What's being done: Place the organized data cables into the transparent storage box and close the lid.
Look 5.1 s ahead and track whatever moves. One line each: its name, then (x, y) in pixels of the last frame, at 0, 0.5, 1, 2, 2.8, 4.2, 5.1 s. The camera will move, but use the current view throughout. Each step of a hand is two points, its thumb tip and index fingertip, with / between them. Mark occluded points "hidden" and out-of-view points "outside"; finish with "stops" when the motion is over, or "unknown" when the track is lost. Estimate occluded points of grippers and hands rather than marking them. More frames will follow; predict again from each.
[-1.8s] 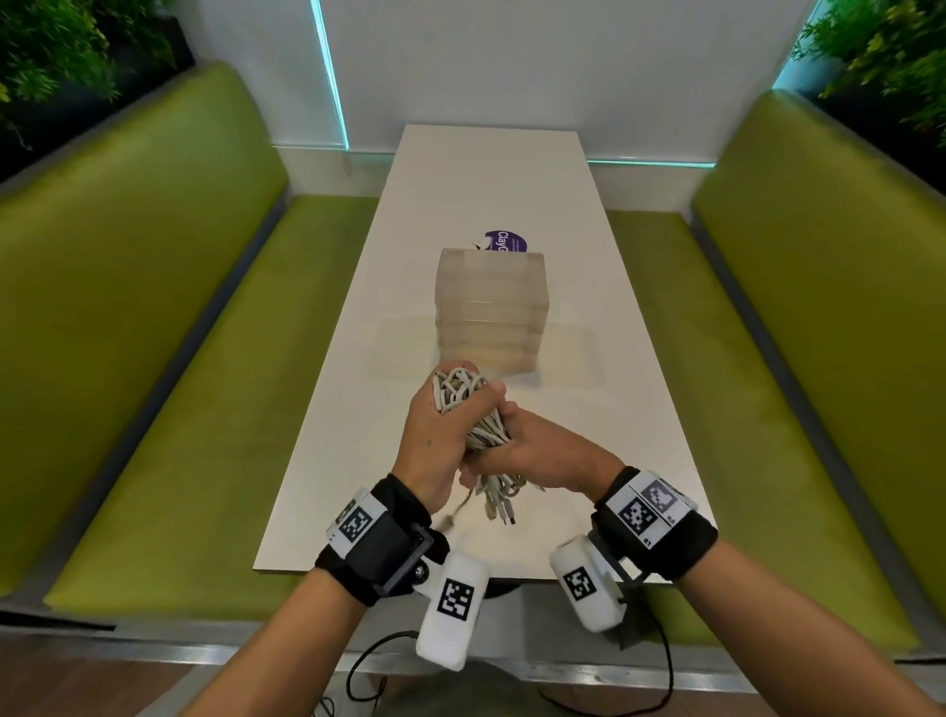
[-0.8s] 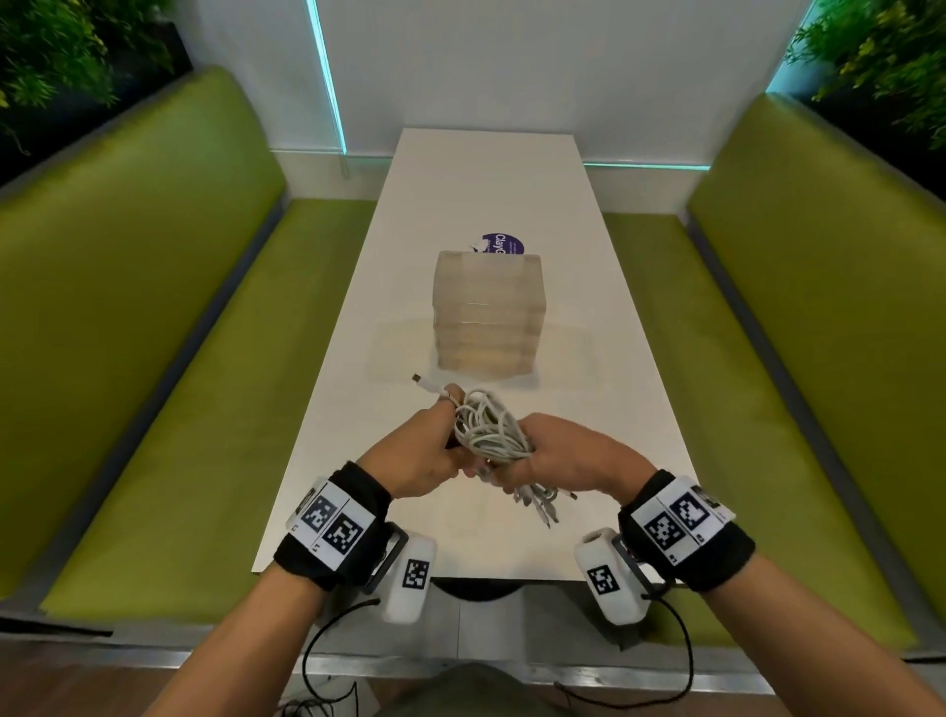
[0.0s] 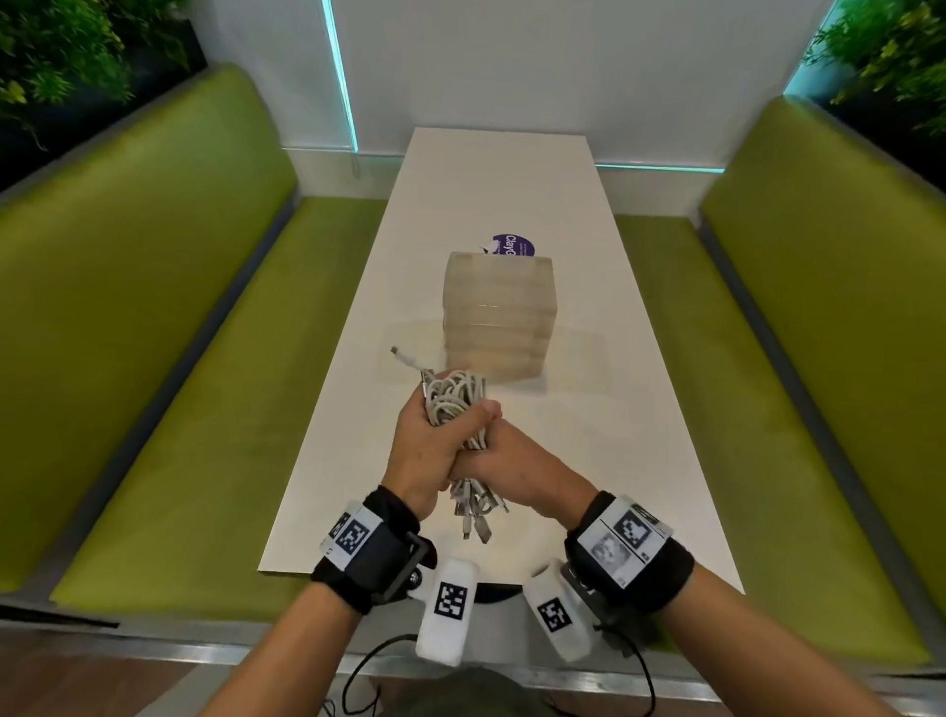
bundle of white data cables: (461, 436) (442, 412) (400, 346) (411, 414) (414, 414) (478, 440) (478, 456)
transparent storage box with drawers: (500, 313) (500, 313) (500, 313) (490, 375) stops
clear drawer with yellow handle: hidden hidden hidden (484, 450) (485, 453) (478, 493) (478, 493)
left hand: (494, 406)/(471, 381) (462, 385)/(453, 375) (421, 337)/(405, 319) (446, 395)/(438, 388) (448, 394)/(440, 395) (441, 383)/(464, 356) (474, 409)/(492, 368)
right hand: (445, 465)/(424, 444) (430, 442)/(417, 451) (452, 322)/(466, 297) (538, 414)/(512, 373) (493, 484)/(485, 468) (446, 459)/(443, 426) (493, 497)/(509, 466)

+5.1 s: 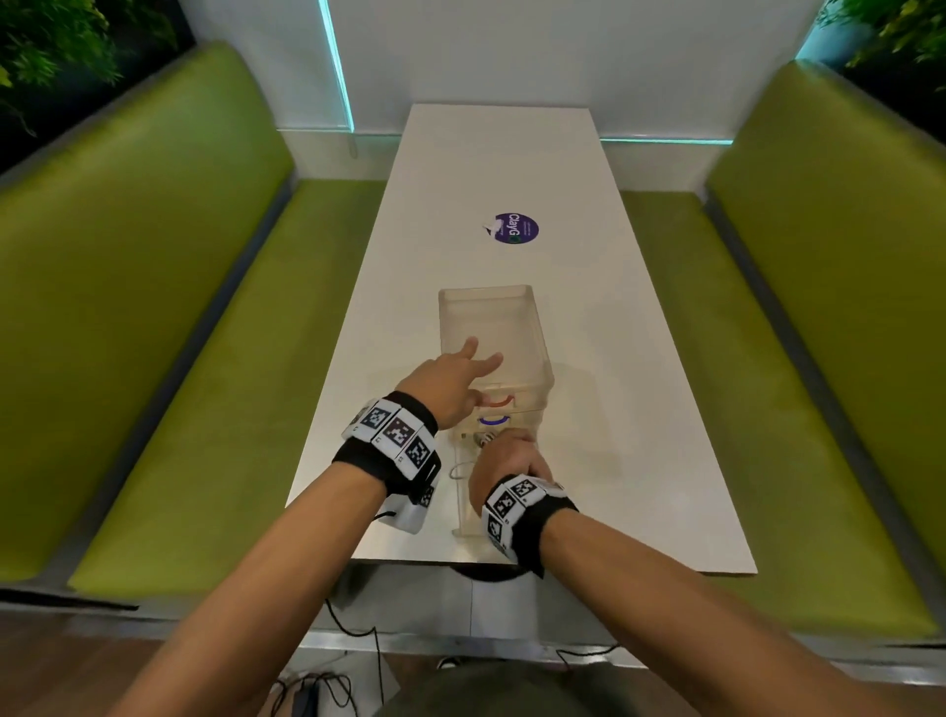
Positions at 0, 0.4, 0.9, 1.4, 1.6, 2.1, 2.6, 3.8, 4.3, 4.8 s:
bundle of white data cables: (486, 439) (493, 450) (499, 459) (497, 459) (496, 453) (503, 453) (490, 479) (482, 457) (491, 450) (480, 450)
clear drawer with yellow handle: (476, 495) (476, 495) (476, 495) (476, 495) (476, 495) (476, 495) (476, 495) (489, 458) (491, 448) (486, 445)
right hand: (503, 480)/(518, 449) (471, 474)/(529, 423) (471, 500)/(508, 446) (480, 500)/(496, 451) (470, 484)/(492, 458) (425, 464)/(439, 461) (503, 457)/(499, 459) (466, 508)/(466, 436) (519, 471)/(484, 437) (523, 500)/(508, 452)

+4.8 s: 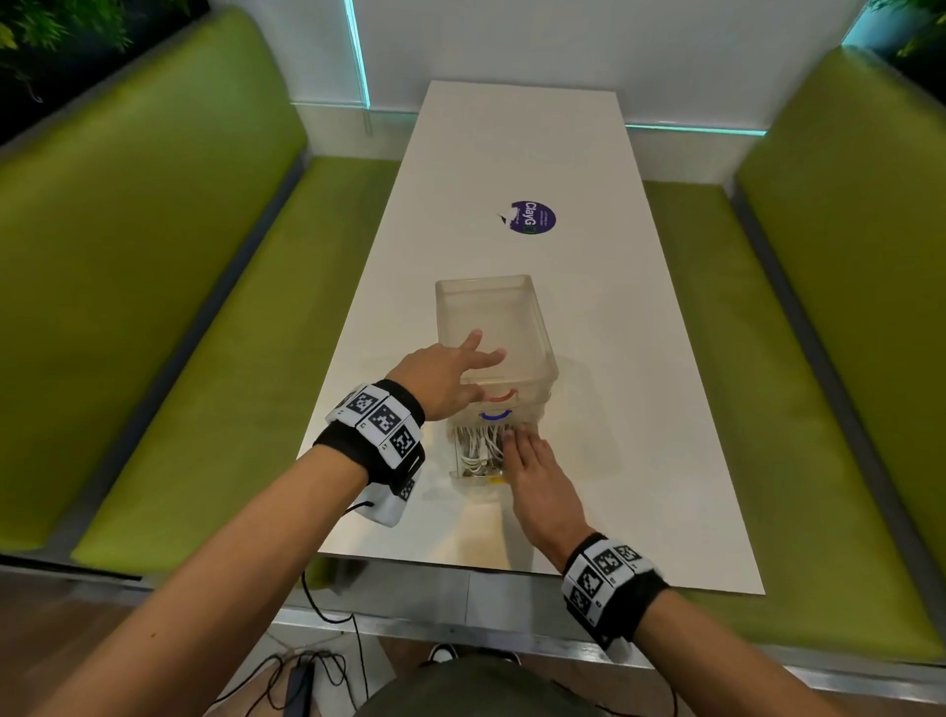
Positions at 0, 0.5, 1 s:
clear drawer with yellow handle: (488, 461) (481, 442) (483, 436)
right hand: (524, 503)/(511, 453) (498, 483)/(486, 469) (492, 464)/(473, 449)

